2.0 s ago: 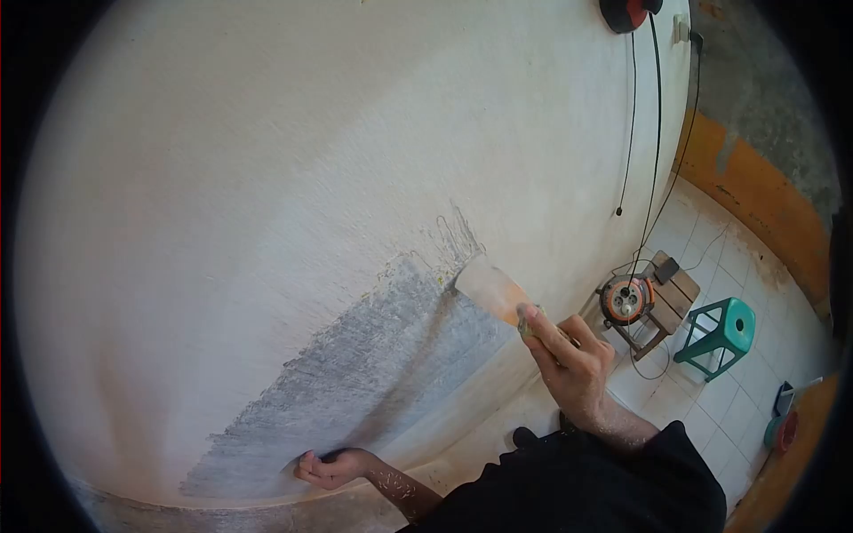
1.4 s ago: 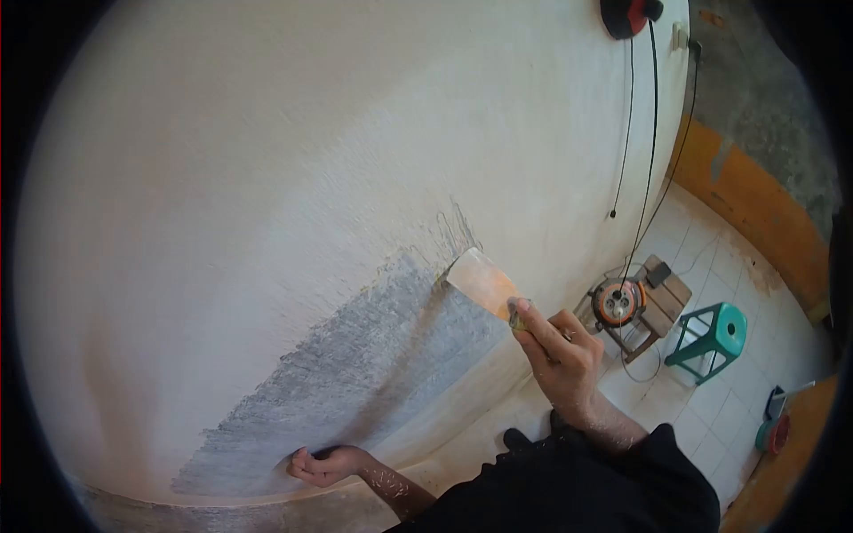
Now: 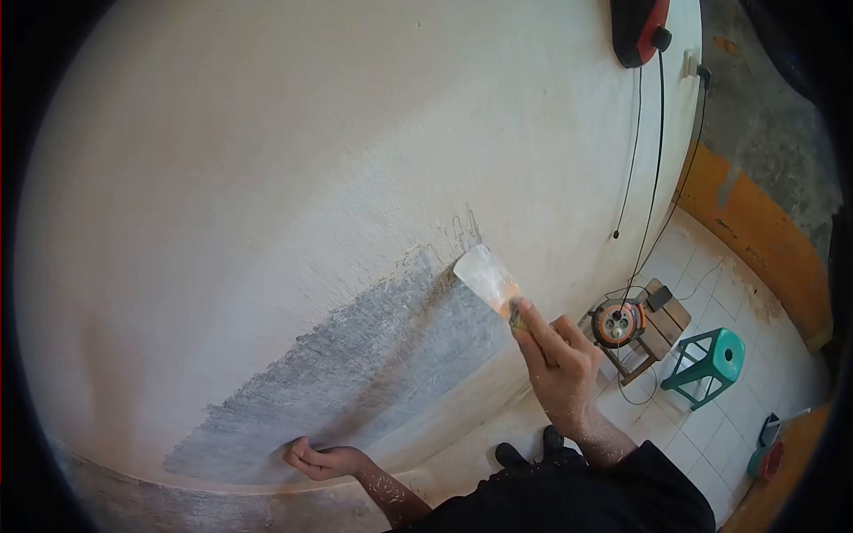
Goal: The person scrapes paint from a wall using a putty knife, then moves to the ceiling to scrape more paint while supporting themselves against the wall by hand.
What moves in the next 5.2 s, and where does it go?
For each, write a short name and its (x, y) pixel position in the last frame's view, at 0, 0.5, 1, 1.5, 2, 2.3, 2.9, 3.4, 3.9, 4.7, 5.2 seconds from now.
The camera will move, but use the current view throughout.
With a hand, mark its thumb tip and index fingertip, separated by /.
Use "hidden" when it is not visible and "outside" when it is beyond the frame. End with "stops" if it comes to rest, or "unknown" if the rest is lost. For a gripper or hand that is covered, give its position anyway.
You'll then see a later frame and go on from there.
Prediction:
putty knife with yellow-green handle: (508, 301) (503, 299) (505, 305) (506, 284) (509, 302) (498, 290) (503, 304) (499, 323) (492, 320) (481, 338) (490, 341)
right hand: (518, 329)/(525, 294) (516, 328)/(521, 294) (519, 337)/(522, 305) (517, 322)/(523, 287) (523, 335)/(528, 297) (515, 327)/(517, 288) (513, 335)/(519, 301) (511, 353)/(513, 320) (501, 354)/(507, 324) (490, 364)/(494, 335) (497, 367)/(504, 340)

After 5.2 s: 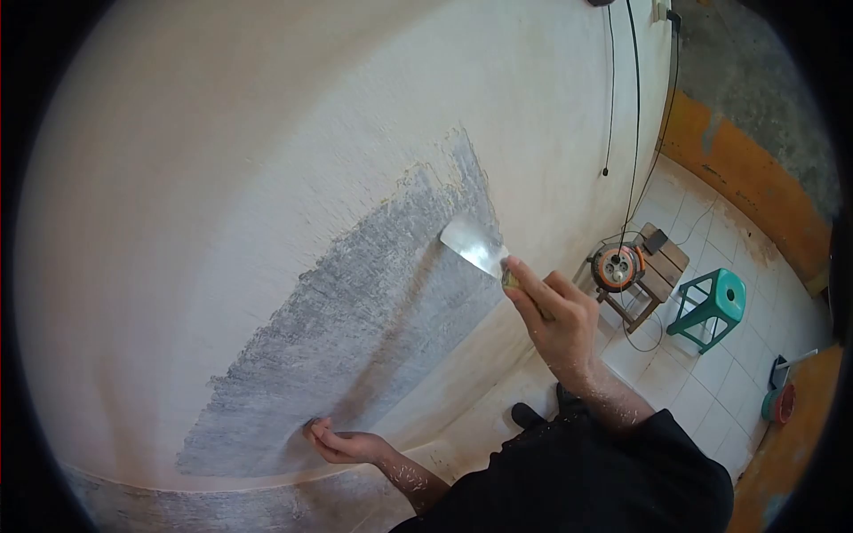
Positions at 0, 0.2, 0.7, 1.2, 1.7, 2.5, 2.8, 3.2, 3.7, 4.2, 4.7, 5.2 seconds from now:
putty knife with yellow-green handle: (498, 264) (486, 243) (502, 236) (509, 248) (497, 236) (500, 223) (500, 221) (496, 226) (491, 215) (498, 226) (499, 234) (495, 234)
right hand: (510, 292)/(513, 261) (502, 280)/(505, 245) (515, 267)/(518, 232) (520, 278)/(523, 245) (507, 266)/(509, 231) (514, 254)/(514, 218) (515, 254)/(514, 215) (513, 257)/(512, 218) (508, 245)/(506, 202) (512, 255)/(513, 214) (517, 268)/(517, 229) (507, 266)/(511, 226)

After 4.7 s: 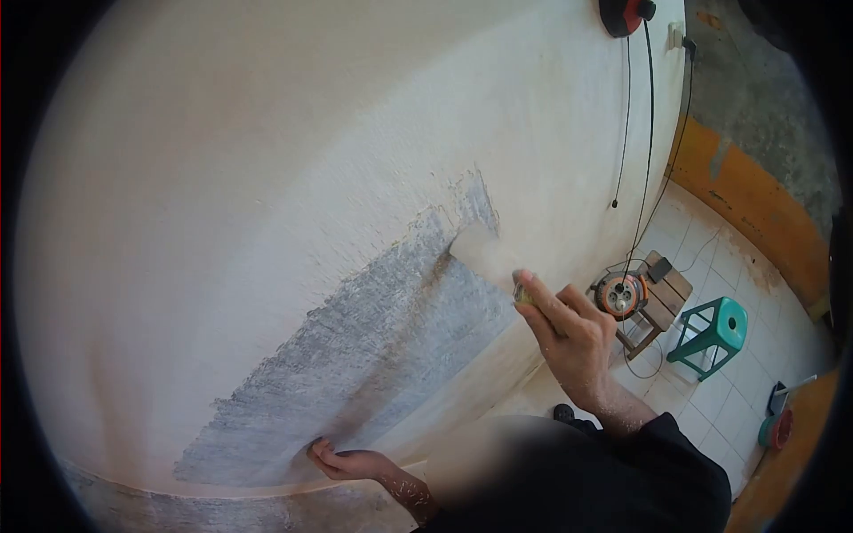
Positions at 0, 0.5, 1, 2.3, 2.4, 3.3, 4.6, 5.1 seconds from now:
putty knife with yellow-green handle: (508, 277) (504, 277) (503, 283) (504, 278) (509, 281) (491, 302) (493, 323) (426, 357)
left hand: (318, 450)/(329, 445) (316, 448)/(328, 444) (316, 451)/(328, 447) (371, 463)/(384, 460) (402, 450)/(414, 447) (505, 316)/(514, 301) (509, 323)/(522, 306) (443, 379)/(472, 349)
right hand: (523, 310)/(526, 274) (514, 309)/(521, 271) (511, 313)/(518, 274) (511, 310)/(519, 278) (518, 306)/(527, 269) (556, 302)/(560, 244) (560, 206)/(567, 166) (563, 213)/(571, 172)

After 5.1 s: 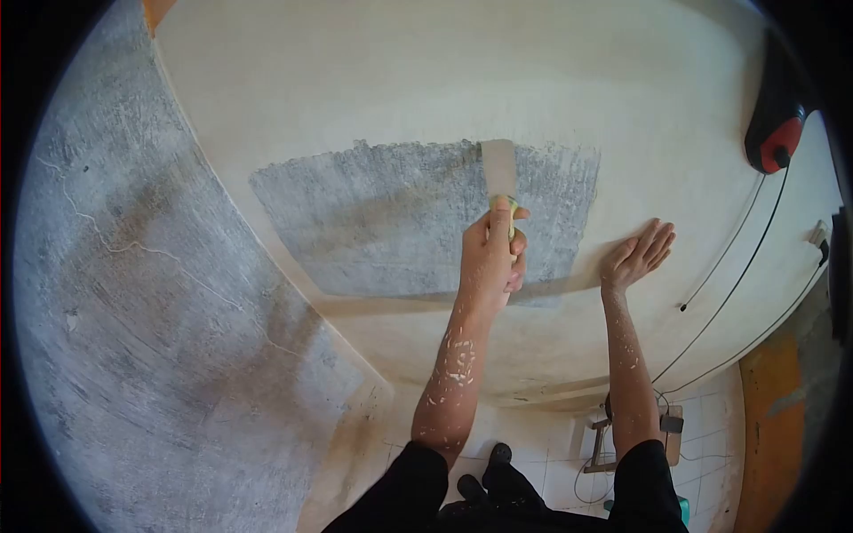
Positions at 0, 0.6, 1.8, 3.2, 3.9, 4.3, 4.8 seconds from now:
putty knife with yellow-green handle: (501, 196) (510, 197) (530, 216) (551, 196) (500, 224) (455, 192) (415, 187)
left hand: (501, 206)/(524, 226) (514, 201)/(533, 224) (535, 214)/(549, 230) (554, 207)/(568, 229) (501, 216)/(520, 232) (448, 197)/(475, 219) (410, 189)/(439, 213)

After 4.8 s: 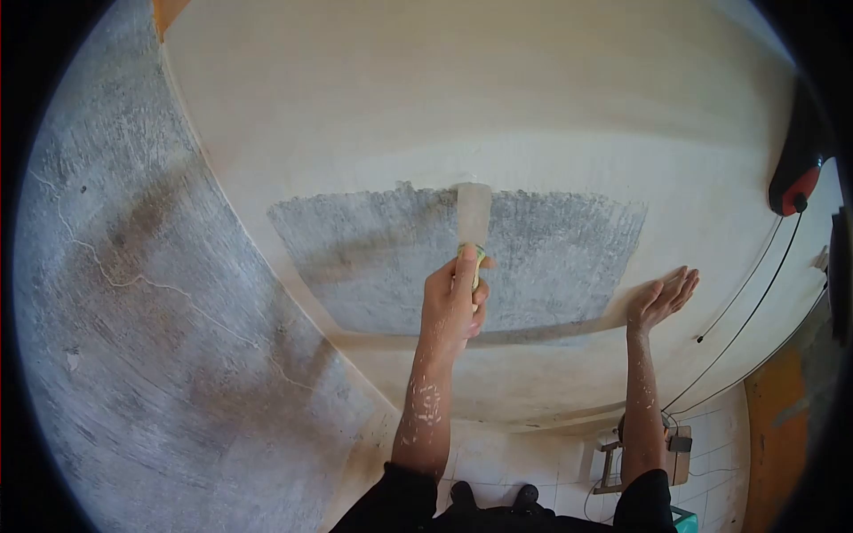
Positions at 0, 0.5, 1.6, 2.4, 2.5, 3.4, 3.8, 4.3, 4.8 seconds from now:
putty knife with yellow-green handle: (472, 243) (488, 248) (532, 265) (539, 249) (540, 274) (555, 268) (575, 263) (553, 261) (594, 261)
left hand: (470, 247)/(493, 270) (490, 251)/(512, 275) (533, 271)/(547, 292) (542, 256)/(554, 278) (540, 271)/(553, 290) (557, 266)/(568, 289) (581, 266)/(587, 289) (554, 265)/(566, 283) (601, 260)/(606, 279)

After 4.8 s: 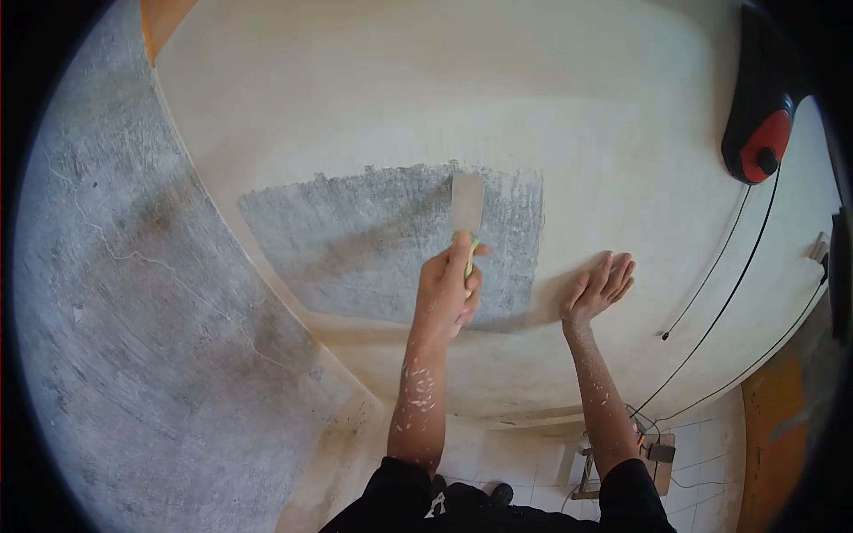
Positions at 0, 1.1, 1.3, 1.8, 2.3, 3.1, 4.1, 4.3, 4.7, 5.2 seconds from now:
putty knife with yellow-green handle: (465, 231) (399, 212) (383, 241) (324, 199) (306, 219) (290, 236) (248, 214) (279, 260) (284, 287) (311, 317)
left hand: (463, 227)/(489, 251) (387, 219)/(422, 239) (374, 243)/(405, 266) (313, 202)/(345, 223) (296, 224)/(322, 244) (282, 240)/(302, 256) (241, 223)/(263, 228) (273, 266)/(292, 271) (283, 291)/(293, 292) (308, 319)/(315, 321)
right hand: (588, 273)/(612, 252) (588, 282)/(606, 255) (589, 282)/(607, 256) (585, 277)/(605, 253) (574, 279)/(607, 262) (493, 312)/(529, 297) (478, 310)/(521, 306) (479, 313)/(523, 306) (475, 311)/(522, 308) (471, 314)/(515, 308)

